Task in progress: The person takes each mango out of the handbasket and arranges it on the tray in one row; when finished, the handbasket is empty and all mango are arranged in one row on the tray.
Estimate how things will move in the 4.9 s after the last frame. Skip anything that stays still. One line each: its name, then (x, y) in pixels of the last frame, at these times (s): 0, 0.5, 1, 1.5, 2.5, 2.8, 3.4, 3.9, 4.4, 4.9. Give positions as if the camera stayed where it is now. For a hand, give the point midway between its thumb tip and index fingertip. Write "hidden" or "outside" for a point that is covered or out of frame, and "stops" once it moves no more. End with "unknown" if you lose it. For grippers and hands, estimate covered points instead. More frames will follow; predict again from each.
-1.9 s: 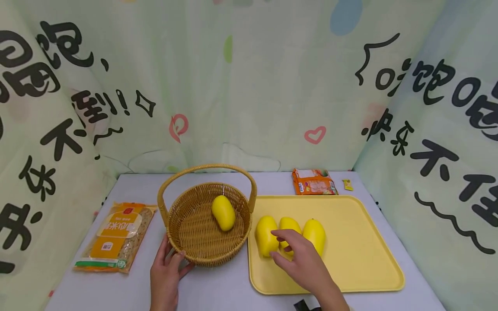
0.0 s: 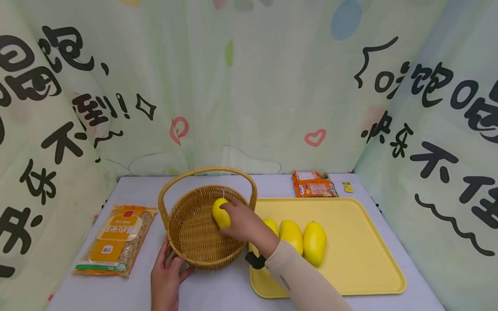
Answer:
yellow mango: (223, 213) (221, 213) (220, 213) (221, 214) (220, 218) (220, 216) (221, 221) (228, 226) (240, 230) (257, 231)
right hand: (228, 218) (225, 217) (221, 219) (224, 222) (222, 224) (222, 221) (223, 225) (230, 230) (241, 233) (258, 233)

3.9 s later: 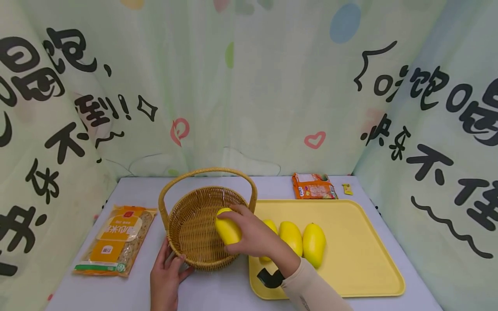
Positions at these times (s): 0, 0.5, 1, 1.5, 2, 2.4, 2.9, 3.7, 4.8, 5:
yellow mango: (228, 227) (240, 231) (257, 232) (279, 229) (301, 236) (315, 242) (333, 246) (349, 245) (342, 240) (341, 242)
right hand: (229, 230) (240, 234) (257, 234) (279, 230) (301, 236) (314, 242) (331, 243) (345, 241) (337, 239) (337, 241)

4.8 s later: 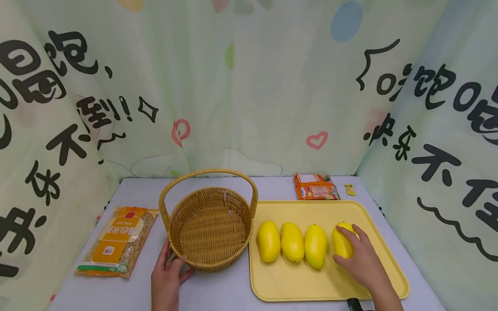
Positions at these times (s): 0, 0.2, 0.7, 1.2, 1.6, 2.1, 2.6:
yellow mango: (344, 242) (344, 244) (341, 247) (340, 250) stops

